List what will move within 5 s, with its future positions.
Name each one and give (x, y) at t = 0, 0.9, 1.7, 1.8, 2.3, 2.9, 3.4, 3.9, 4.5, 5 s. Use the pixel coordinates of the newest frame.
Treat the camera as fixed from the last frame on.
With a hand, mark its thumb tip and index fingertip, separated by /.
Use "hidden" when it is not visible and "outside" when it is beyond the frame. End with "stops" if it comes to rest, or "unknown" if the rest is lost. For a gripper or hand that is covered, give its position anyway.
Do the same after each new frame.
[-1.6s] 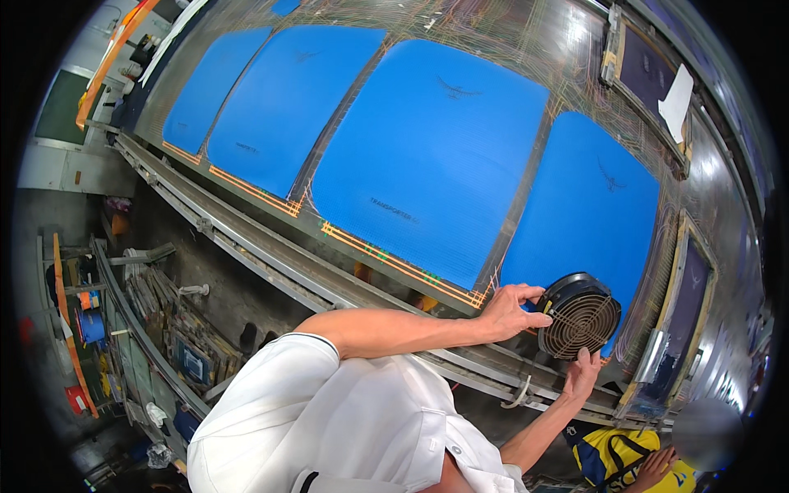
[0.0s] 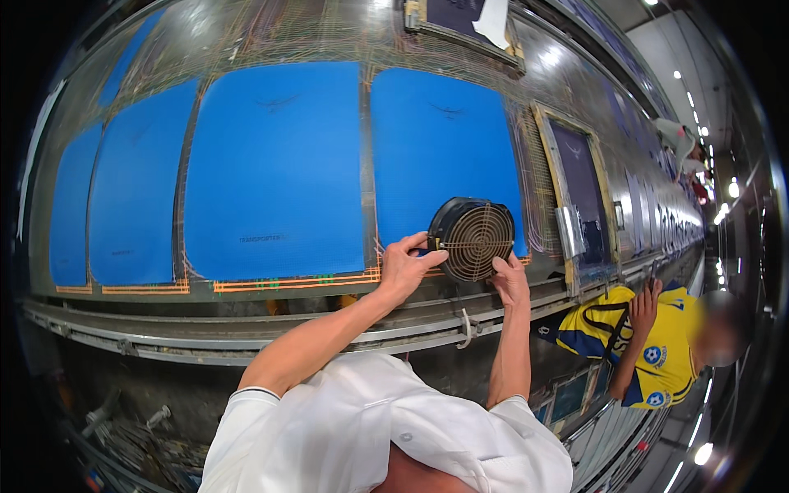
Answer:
round black fan with wire grille: (473, 239) (469, 240) (469, 242) (468, 241) (477, 241) (479, 239) (402, 277) (281, 248) (270, 248) (278, 246)
left hand: (444, 255)/(435, 246) (437, 257)/(430, 239) (438, 257)/(429, 239) (438, 256)/(429, 238) (445, 256)/(434, 235) (449, 255)/(434, 233) (341, 302)/(340, 267) (234, 269)/(242, 245) (228, 268)/(233, 247) (234, 266)/(238, 246)
right hand: (494, 259)/(494, 241) (489, 259)/(491, 241) (489, 260)/(491, 241) (488, 260)/(490, 242) (494, 264)/(496, 242) (498, 258)/(501, 241) (439, 308)/(452, 279) (310, 275)/(325, 252) (292, 271)/(312, 243) (299, 268)/(316, 246)

